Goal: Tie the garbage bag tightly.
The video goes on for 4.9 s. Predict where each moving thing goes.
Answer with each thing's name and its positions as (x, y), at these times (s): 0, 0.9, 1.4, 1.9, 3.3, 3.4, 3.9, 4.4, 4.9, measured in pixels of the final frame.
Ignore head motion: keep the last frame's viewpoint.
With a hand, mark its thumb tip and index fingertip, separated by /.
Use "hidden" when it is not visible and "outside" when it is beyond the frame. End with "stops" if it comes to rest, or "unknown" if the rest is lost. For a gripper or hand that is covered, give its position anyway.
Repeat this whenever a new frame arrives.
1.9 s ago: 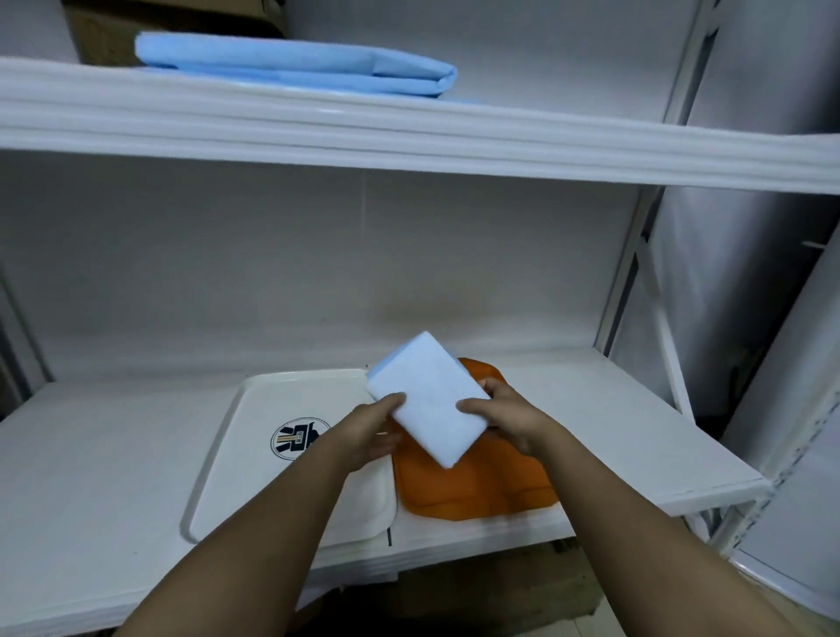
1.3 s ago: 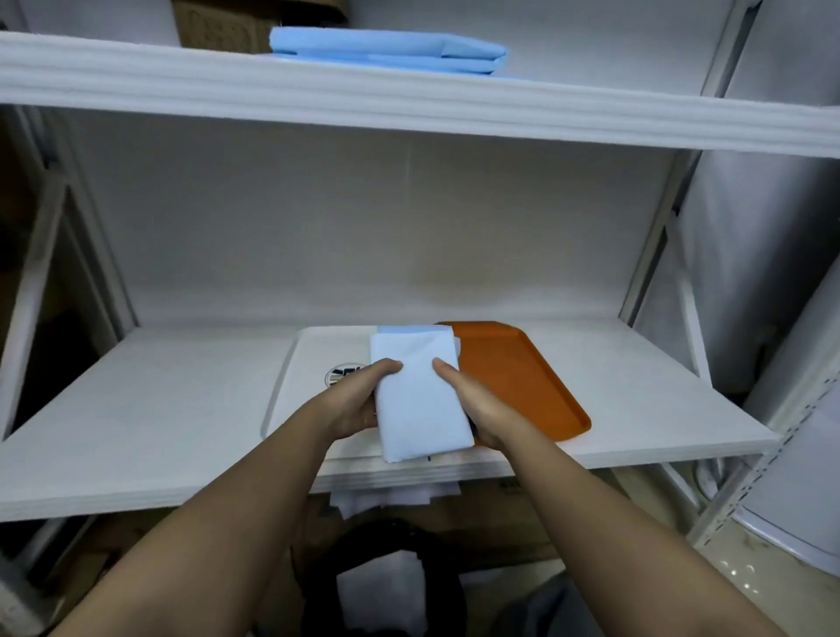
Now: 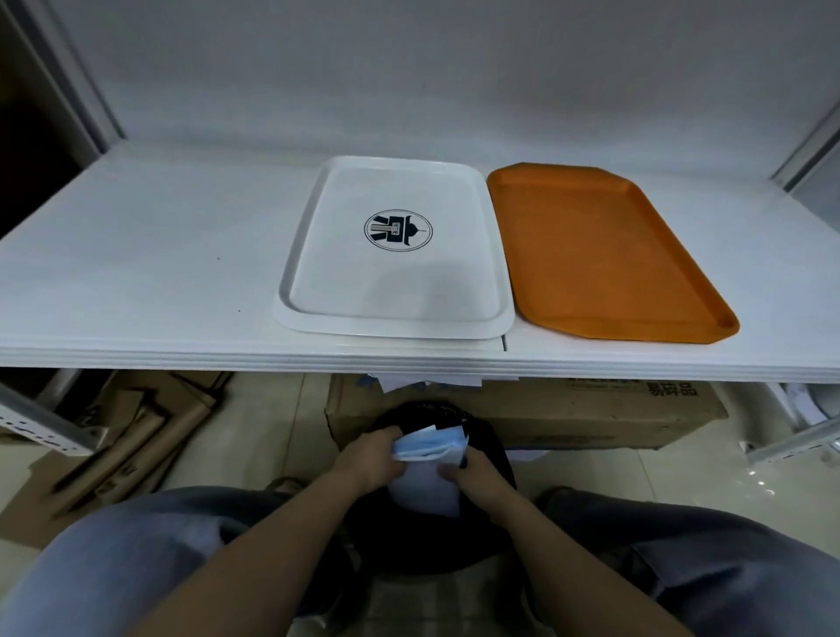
folded light blue mat: (429, 447) (432, 471) (429, 489) (416, 489) stops
black garbage bag with blue drawstrings: (424, 496) (424, 496) (427, 488) (433, 486) (430, 473) (432, 474) (436, 490) (434, 501) (443, 513)
left hand: (403, 462)/(400, 449) (403, 475)/(410, 443) (411, 494)/(409, 467) (373, 470)/(378, 422) (361, 425)/(374, 410) (359, 430)/(367, 413) (349, 461)/(340, 466) (360, 512)/(361, 518) (409, 534)/(382, 552)
right hand: (443, 469)/(440, 450) (441, 474)/(441, 469) (505, 449)/(504, 458) (504, 466)/(504, 468) (489, 407)/(487, 402) (498, 411)/(496, 405) (523, 425)/(536, 427) (499, 509)/(499, 500) (532, 429)/(525, 457)

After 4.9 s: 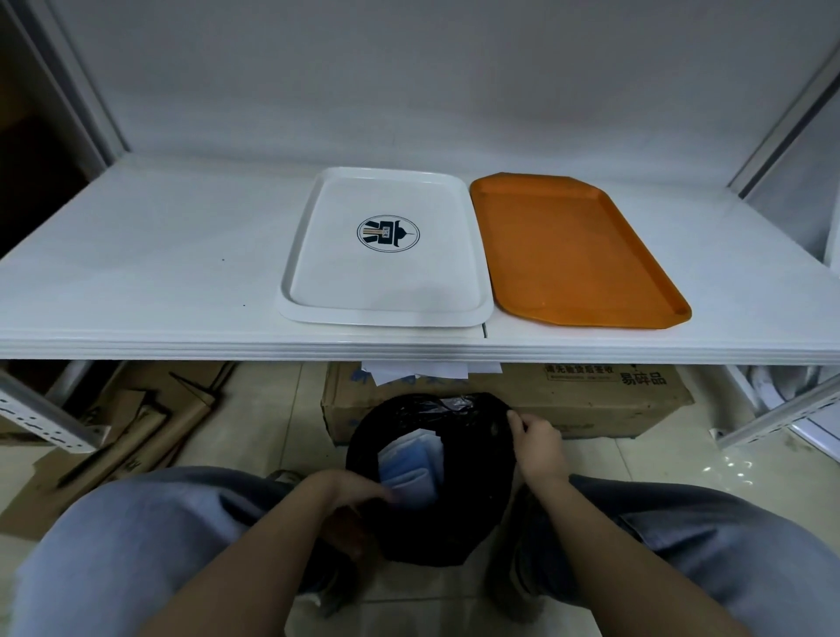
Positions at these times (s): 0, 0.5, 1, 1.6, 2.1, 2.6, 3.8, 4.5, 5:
black garbage bag with blue drawstrings: (430, 477) (428, 472) (432, 458) (433, 459) (433, 465) stops
left hand: (401, 504)/(376, 523) (347, 458)/(339, 454) (323, 428)/(324, 445) (338, 465)/(325, 470) (341, 501)/(338, 504) (343, 487)/(342, 499) (452, 395)/(445, 391) (447, 380)/(453, 386) (444, 382)/(449, 389)
right hand: (511, 409)/(505, 435) (493, 419)/(503, 392) (507, 381)/(505, 412) (513, 370)/(508, 386) (521, 370)/(514, 377) (507, 366)/(510, 386) (458, 396)/(461, 393) (476, 390)/(464, 388) (453, 394)/(456, 389)

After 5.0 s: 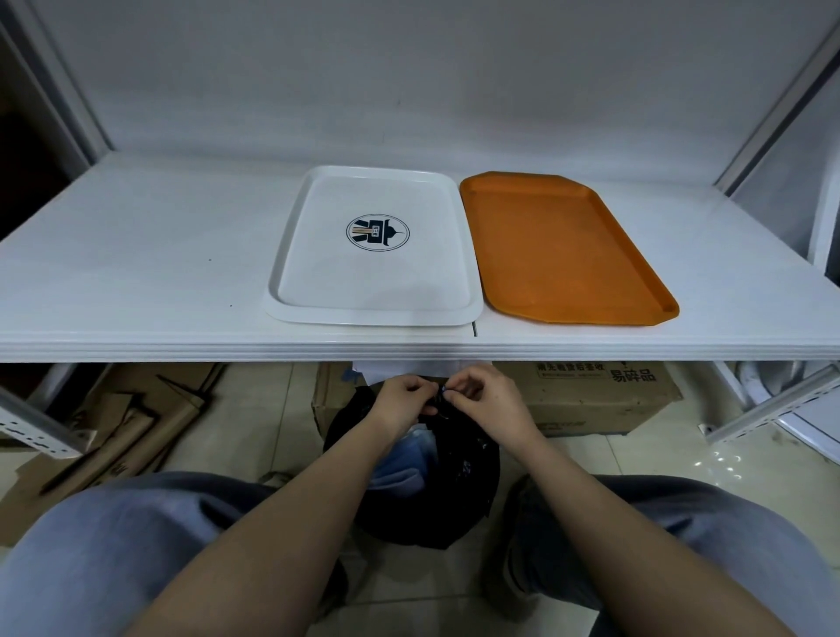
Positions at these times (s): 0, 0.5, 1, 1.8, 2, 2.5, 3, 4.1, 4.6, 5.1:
left hand: (435, 381)/(440, 387) (447, 404)/(444, 398) (440, 411)/(433, 412) (438, 415)/(426, 420) (429, 419)/(411, 423) (436, 418)/(440, 411) (441, 416)/(431, 419) (439, 402)/(437, 403) (429, 393)/(437, 396) (430, 411)/(421, 413)
right hand: (444, 393)/(446, 388) (445, 389)/(446, 391) (459, 372)/(457, 378) (453, 387)/(447, 395) (464, 370)/(460, 378) (433, 387)/(436, 402) (434, 392)/(439, 396) (444, 387)/(437, 394) (434, 393)/(431, 390) (441, 387)/(443, 393)

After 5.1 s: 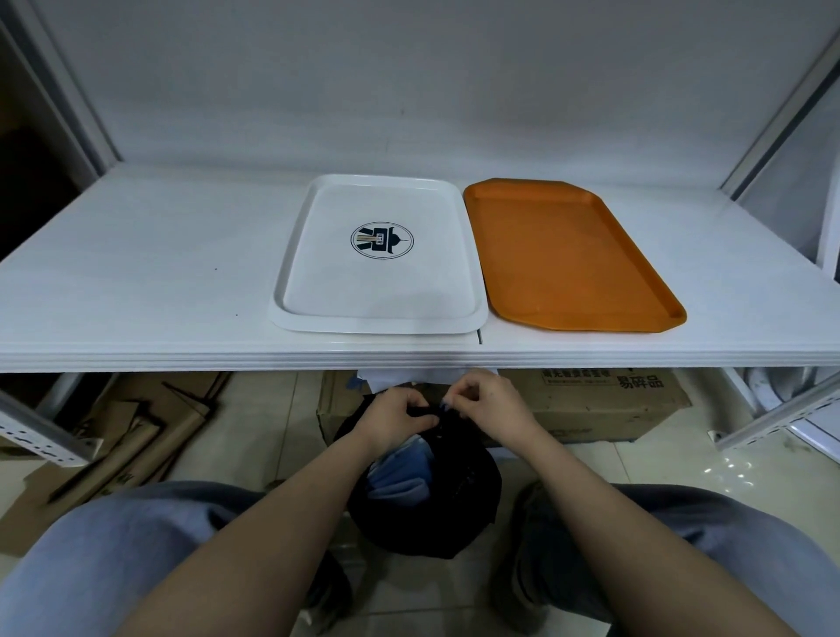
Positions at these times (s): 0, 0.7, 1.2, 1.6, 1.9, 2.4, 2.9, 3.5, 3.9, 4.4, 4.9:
black garbage bag with blue drawstrings: (425, 477) (421, 475) (424, 479) (421, 480) (420, 481) (405, 501) (400, 486) (408, 485) stops
left hand: (436, 420)/(426, 422) (445, 426)/(431, 407) (438, 432)/(430, 436) (434, 441)/(427, 438) (396, 431)/(394, 404) (360, 504)/(352, 498) (344, 475)/(344, 487) (372, 457)/(375, 462) (371, 465)/(360, 481) (366, 468)/(364, 477) (366, 471)/(355, 482)
right hand: (447, 396)/(449, 402) (446, 371)/(441, 365) (470, 342)/(472, 337) (493, 335)/(497, 333) (475, 356)/(480, 353) (378, 458)/(375, 454) (370, 489)/(368, 493) (384, 464)/(377, 471) (378, 470)/(373, 478) (382, 466)/(375, 472) (364, 485)/(370, 467)

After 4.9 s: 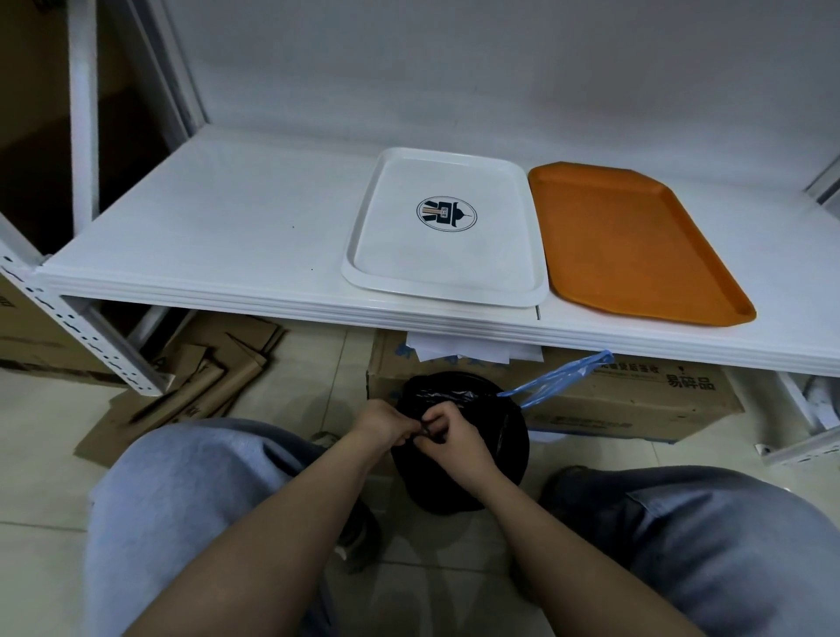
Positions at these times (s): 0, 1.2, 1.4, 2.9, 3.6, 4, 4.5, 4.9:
left hand: (418, 425)/(409, 432) (415, 427)/(416, 428) (412, 424)/(414, 425) (412, 427)/(408, 427) (416, 419)/(413, 419) (417, 422)/(412, 424) (427, 426)/(418, 406) (409, 420)/(403, 415)
right hand: (415, 437)/(422, 422) (428, 419)/(417, 424) (428, 423)/(424, 419) (429, 402)/(426, 408) (435, 393)/(429, 405) (423, 416)/(425, 422) (436, 405)/(429, 408) (434, 395)/(427, 400)

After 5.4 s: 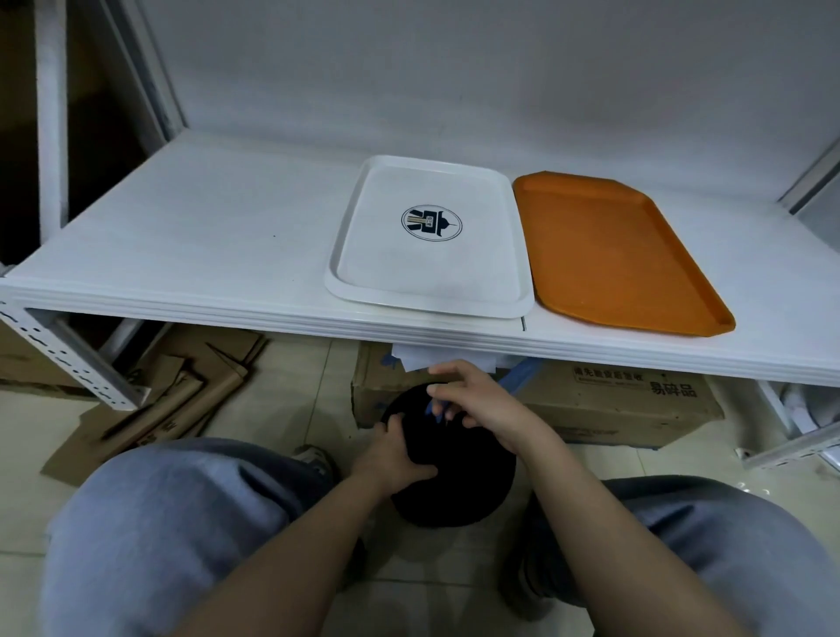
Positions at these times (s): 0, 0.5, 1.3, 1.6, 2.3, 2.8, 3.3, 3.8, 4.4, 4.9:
left hand: (434, 467)/(405, 419) (410, 456)/(409, 455) (434, 397)/(448, 414) (418, 392)/(440, 412) (358, 385)/(375, 397) (333, 383)/(336, 400) (432, 337)/(441, 358) (415, 357)/(419, 357) (453, 429)/(452, 425) (469, 399)/(474, 403)
right hand: (428, 386)/(426, 375) (453, 331)/(447, 325) (494, 336)/(493, 339) (497, 412)/(483, 435) (565, 371)/(535, 375) (592, 399)/(564, 399) (496, 354)/(481, 348) (458, 349)/(452, 375) (486, 328)/(499, 357) (492, 322)/(491, 348)

